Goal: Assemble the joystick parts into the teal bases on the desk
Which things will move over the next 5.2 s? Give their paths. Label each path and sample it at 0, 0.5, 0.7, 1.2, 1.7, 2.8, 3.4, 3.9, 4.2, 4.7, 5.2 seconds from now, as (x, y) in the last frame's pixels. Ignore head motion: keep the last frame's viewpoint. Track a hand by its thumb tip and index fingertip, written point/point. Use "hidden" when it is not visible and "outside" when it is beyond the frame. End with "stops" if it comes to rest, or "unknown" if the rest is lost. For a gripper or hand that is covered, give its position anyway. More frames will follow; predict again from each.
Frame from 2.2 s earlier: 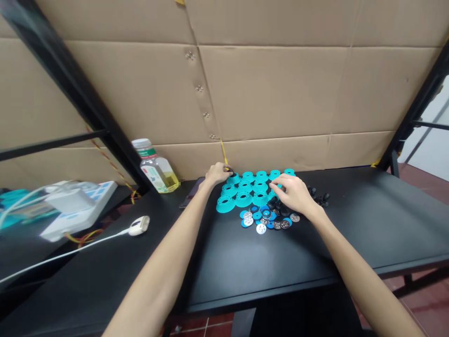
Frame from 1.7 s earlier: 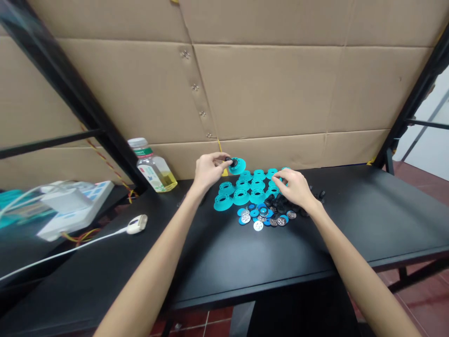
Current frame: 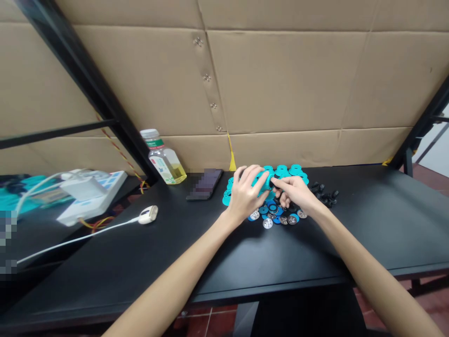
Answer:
teal round base: (265, 183) (266, 184) (263, 188) (267, 190) (266, 190) (266, 190) (265, 189) (267, 191) (271, 195) (269, 193) (268, 190)
black joystick knob: (273, 184) (274, 186) (272, 186) (276, 186) (275, 187) (277, 184) (274, 183) (277, 184) (281, 191) (280, 188) (276, 183)
left hand: (268, 187)/(272, 175) (267, 188)/(275, 179) (272, 194)/(271, 184) (273, 195)/(274, 185) (272, 196)/(271, 185) (275, 195)/(273, 184) (274, 193)/(269, 183) (278, 195)/(273, 185) (281, 202)/(280, 189) (280, 201)/(275, 186) (275, 194)/(272, 183)
right hand: (270, 177)/(276, 192) (270, 185)/(283, 196) (273, 189)/(277, 192) (276, 183)/(275, 189) (275, 185)/(281, 196) (276, 184)/(274, 177) (281, 185)/(271, 184) (276, 185)/(275, 187) (284, 192)/(281, 190) (279, 190)/(276, 189) (275, 183)/(276, 186)

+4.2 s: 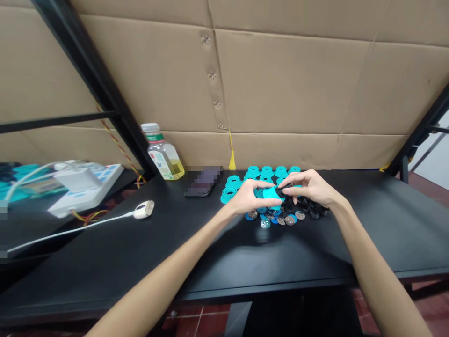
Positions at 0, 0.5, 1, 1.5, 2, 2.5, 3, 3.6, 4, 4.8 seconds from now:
black joystick knob: (281, 191) (280, 188) (276, 183) (275, 182) (279, 184) (278, 184) (295, 182) (297, 194) (297, 198) hidden
left hand: (280, 202)/(280, 190) (279, 201)/(275, 186) (274, 194)/(272, 183) (275, 192)/(271, 180) (279, 196)/(275, 183) (274, 195)/(275, 183) (275, 196)/(268, 186) (275, 196)/(269, 188) (276, 197)/(268, 189) (273, 184)/(268, 180)
right hand: (284, 192)/(280, 190) (279, 190)/(275, 190) (275, 183)/(276, 186) (278, 187)/(279, 185) (279, 184)/(281, 181) (277, 182)/(277, 186) (292, 185)/(292, 182) (299, 201)/(292, 198) (301, 202)/(295, 200) (273, 200)/(280, 196)

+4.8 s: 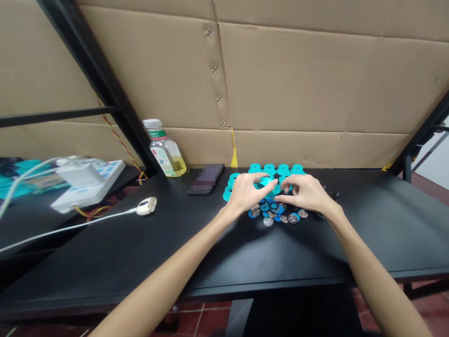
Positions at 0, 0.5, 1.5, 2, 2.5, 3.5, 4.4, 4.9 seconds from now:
teal round base: (270, 187) (273, 193) (272, 196) (272, 185) (245, 161) (241, 169) stops
left hand: (277, 181)/(271, 178) (278, 192)/(278, 184) (275, 198)/(278, 193) (277, 174)/(271, 179) (252, 160)/(244, 157) (258, 184)/(248, 199) (265, 202)/(253, 217) (266, 203)/(254, 218)
right hand: (277, 198)/(283, 194) (283, 188)/(295, 197) (284, 194)/(293, 199) (281, 182)/(282, 188) (286, 176)/(286, 181) (291, 177)/(293, 185) (268, 221)/(276, 226) (268, 220)/(275, 224)

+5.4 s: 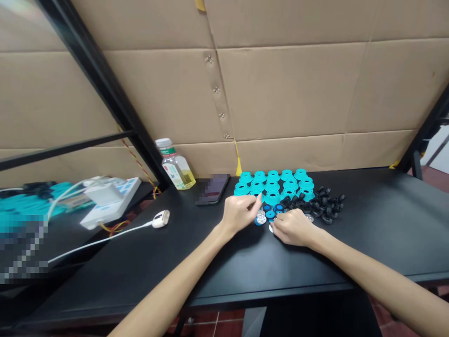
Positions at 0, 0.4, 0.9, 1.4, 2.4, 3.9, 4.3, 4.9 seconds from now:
teal round base: (246, 177) (246, 177) (247, 176) (258, 174) (244, 220) (274, 228) stops
round silver contact disc: (272, 227) (272, 227) (272, 227) (272, 227) (274, 223) (274, 207) (273, 208) (272, 220)
left hand: (261, 196)/(251, 213) (245, 172)/(240, 166) (252, 177)/(241, 172) (259, 176)/(254, 167) (245, 226)/(250, 213) (274, 206)/(273, 208) (268, 211)/(273, 210) (256, 199)/(258, 195)
right hand: (274, 225)/(282, 230) (272, 222)/(280, 226) (274, 217)/(282, 224) (282, 213)/(282, 213) (275, 227)/(276, 222) (276, 206)/(275, 209) (275, 212)/(273, 210) (274, 228)/(271, 219)

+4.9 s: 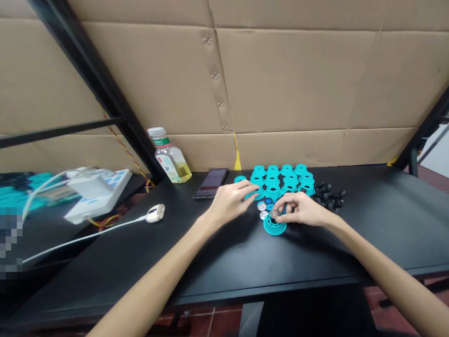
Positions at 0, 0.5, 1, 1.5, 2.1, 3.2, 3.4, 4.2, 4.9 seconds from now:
teal round base: (275, 224) (275, 224) (274, 218) (274, 204) (254, 203) (250, 214) stops
round silver contact disc: (275, 214) (274, 220) (275, 215) (273, 202) (254, 199) (250, 211) stops
blue and black ring: hidden hidden hidden hidden hidden (280, 201) (280, 201) (270, 203) (258, 196)
left hand: (257, 194)/(259, 189) (262, 199)/(263, 196) (276, 228)/(276, 211) (272, 213)/(273, 195) (259, 210)/(253, 198) (253, 223)/(251, 207) (255, 218)/(252, 202) (257, 201)/(254, 200) (258, 197)/(258, 198)
right hand: (276, 223)/(273, 214) (276, 219)/(274, 210) (280, 202)/(279, 204) (278, 193)/(272, 193) (292, 182)/(290, 183) (286, 209)/(282, 210) (286, 208)/(281, 211) (271, 207)/(276, 213) (259, 194)/(263, 204)

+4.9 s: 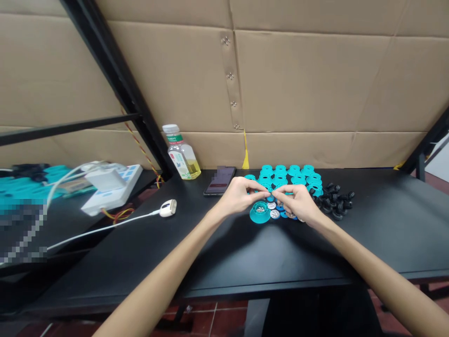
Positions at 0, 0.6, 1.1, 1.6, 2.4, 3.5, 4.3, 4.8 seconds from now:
blue and black ring: (270, 194) (270, 191) (272, 189) (255, 182) (259, 195) (263, 204) stops
left hand: (270, 194)/(269, 196) (269, 189)/(268, 192) (268, 188)/(268, 189) (255, 180)/(254, 182) (259, 195)/(256, 193) (264, 223)/(261, 204) (260, 207)/(265, 201) (259, 205)/(265, 202)
right hand: (272, 192)/(275, 201) (272, 188)/(274, 198) (278, 191)/(278, 199) (261, 201)/(263, 204) (269, 197)/(269, 201) (267, 206)/(264, 206) (270, 202)/(264, 203) (268, 206)/(264, 205)

